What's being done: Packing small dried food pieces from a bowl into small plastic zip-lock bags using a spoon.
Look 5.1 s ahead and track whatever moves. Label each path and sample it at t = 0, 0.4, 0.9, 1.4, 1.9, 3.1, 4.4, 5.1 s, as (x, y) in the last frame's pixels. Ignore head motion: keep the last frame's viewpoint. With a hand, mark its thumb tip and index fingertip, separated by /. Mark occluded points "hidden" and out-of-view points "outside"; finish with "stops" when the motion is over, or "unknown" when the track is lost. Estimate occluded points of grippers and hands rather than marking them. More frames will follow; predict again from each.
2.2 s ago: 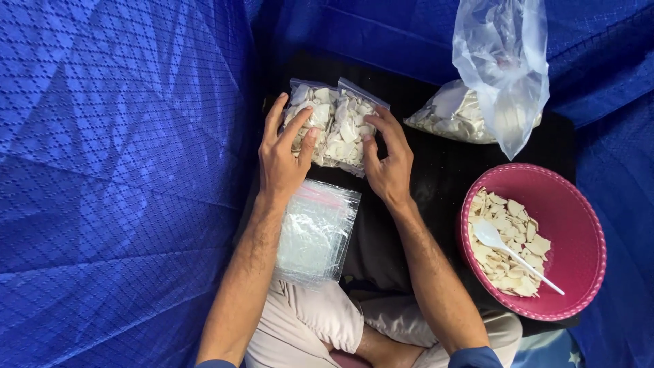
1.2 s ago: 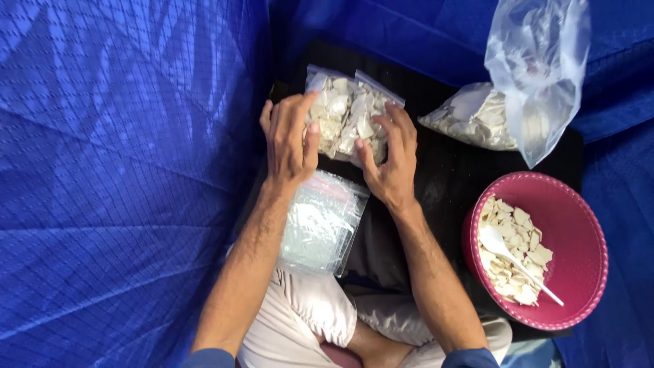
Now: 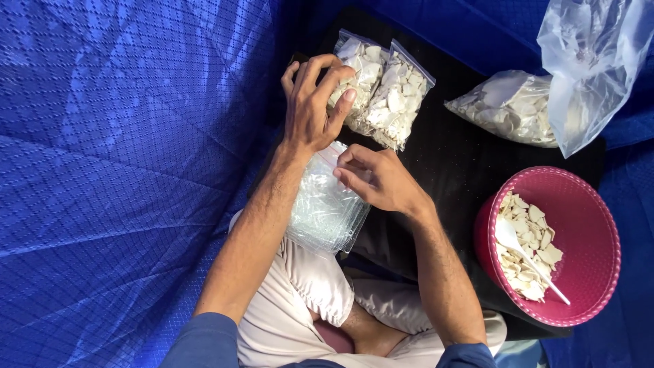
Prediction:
small clear zip-lock bag: hidden (332, 196) (343, 221) (394, 205) (396, 198) (394, 205) (395, 210) (387, 206)
left hand: (352, 93)/(353, 74) (368, 104)/(354, 77) (366, 105)/(356, 82) (378, 169)/(388, 156) (376, 244)/(372, 219) (364, 219)/(357, 220) (380, 244)/(376, 248) (368, 281)/(378, 238)
right hand: (338, 176)/(341, 171) (339, 204)/(336, 202) (351, 277)/(346, 274) (423, 195)/(425, 176) (379, 253)/(390, 235) (403, 239)/(403, 234) (401, 247)/(390, 242) (412, 256)/(404, 249)

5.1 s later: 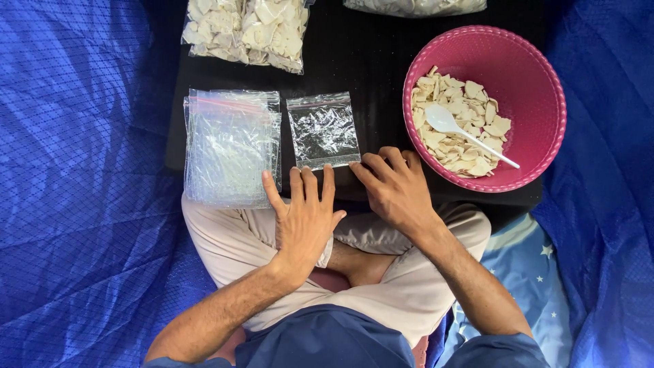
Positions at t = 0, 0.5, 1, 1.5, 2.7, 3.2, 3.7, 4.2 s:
left hand: (340, 210)/(326, 165) (331, 221)/(329, 164) (332, 209)/(325, 175) (324, 195)/(334, 168) (313, 222)/(295, 169) (376, 227)/(358, 159) (355, 224)/(331, 153) (339, 223)/(304, 162)
right hand: (364, 169)/(355, 165) (363, 169)/(357, 164) (320, 168)/(330, 169) (327, 165)/(338, 164) (355, 156)/(363, 159) (355, 161)/(364, 165) stops

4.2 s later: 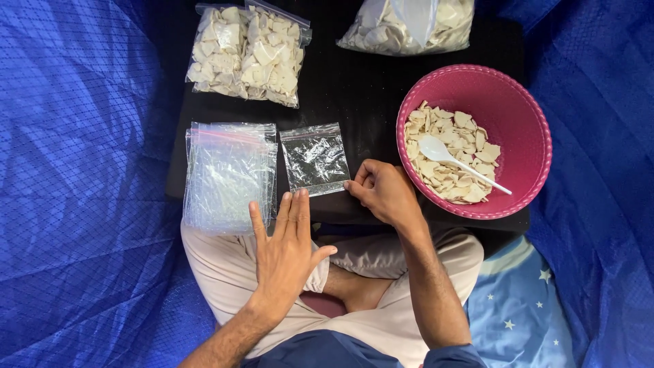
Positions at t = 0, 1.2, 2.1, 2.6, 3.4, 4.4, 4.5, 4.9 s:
small clear zip-lock bag: (316, 159) (320, 159) (327, 164) (338, 183) (393, 243) (392, 186) (394, 199) (381, 178)
left hand: (338, 249)/(303, 191) (331, 247)/(316, 195) (333, 244)/(318, 197) (336, 222)/(339, 216) (390, 241)/(366, 244) (355, 174)/(340, 166) (384, 211)/(370, 200) (371, 202)/(369, 203)
right hand: (349, 187)/(358, 192) (326, 231)/(337, 188) (348, 219)/(355, 194) (350, 224)/(350, 215) (400, 235)/(395, 237) (401, 211)/(405, 209) (394, 205)/(399, 207) (374, 202)/(379, 205)

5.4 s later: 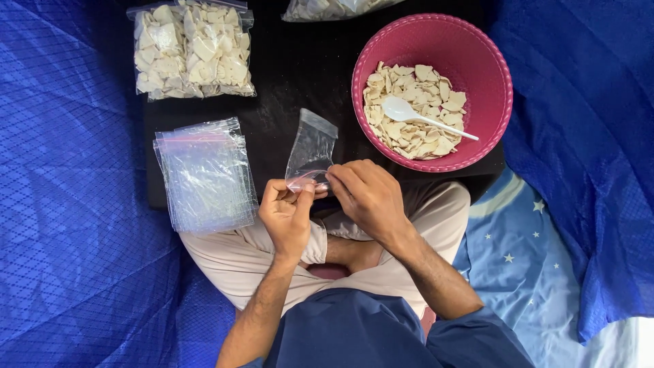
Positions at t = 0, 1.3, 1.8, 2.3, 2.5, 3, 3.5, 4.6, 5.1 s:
small clear zip-lock bag: (311, 153) (317, 180) (318, 174) (320, 170) (320, 169) (327, 169) (325, 158) (337, 140) (336, 140)
white plastic spoon: (426, 119) (426, 119) (426, 119) (426, 119) (426, 119) (426, 119) (420, 122) (419, 119) (439, 124)
left hand: (311, 184)/(302, 189) (335, 197)/(340, 156) (335, 179)/(326, 158) (342, 186)/(339, 144) (332, 189)/(332, 146) (336, 196)/(337, 139) (329, 178)/(341, 128) (352, 162)/(347, 113) (351, 165)/(341, 114)
right hand: (332, 170)/(332, 170) (327, 184)/(342, 163) (343, 175)/(356, 162) (343, 169)/(353, 154) (346, 171)/(355, 152) (349, 176)/(358, 157) (427, 124)/(435, 107) (430, 129)/(433, 123) (455, 130)/(455, 127)

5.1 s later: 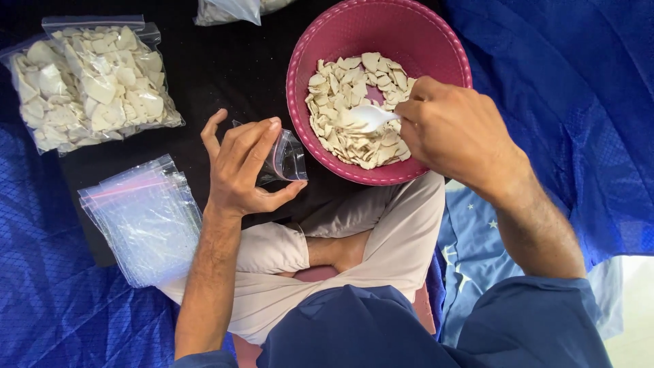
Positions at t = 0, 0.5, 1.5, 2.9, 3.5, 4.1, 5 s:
small clear zip-lock bag: (283, 156) (283, 158) (283, 161) (291, 174) (283, 178) (274, 183) (245, 187)
white plastic spoon: (391, 117) (394, 115) (417, 109) (388, 141) (322, 170) (302, 175) (276, 191)
left hand: (307, 177)/(281, 128) (310, 178)/(283, 129) (309, 181)/(281, 133) (315, 193)/(289, 133) (315, 194)/(283, 134) (307, 215)/(284, 139) (262, 149)/(263, 143)
right hand: (409, 121)/(409, 116) (406, 118)/(409, 112) (433, 111)/(435, 100) (404, 143)/(401, 129) (337, 167)/(348, 169) (315, 177)/(323, 176) (290, 199)/(281, 187)

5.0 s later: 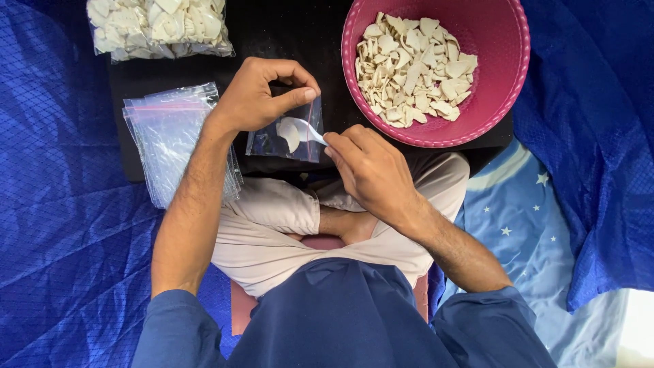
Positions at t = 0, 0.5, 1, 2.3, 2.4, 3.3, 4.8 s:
small clear zip-lock bag: (286, 133) (286, 134) (288, 132) (311, 127) (311, 127) (298, 128) (270, 130)
white plastic spoon: (320, 139) (309, 145) (317, 135) (460, 99) (460, 99) (324, 132) (284, 143)
left hand: (312, 98)/(314, 93) (313, 106)/(315, 99) (312, 105)/(313, 98) (316, 164)/(329, 82) (316, 162)/(328, 82) (311, 156)/(313, 79) (240, 124)/(244, 107)
right hand: (330, 152)/(325, 137) (320, 154)/(314, 143) (329, 146)/(323, 132) (476, 103)/(478, 96) (477, 104)/(480, 95) (329, 138)/(333, 128) (292, 145)/(291, 141)

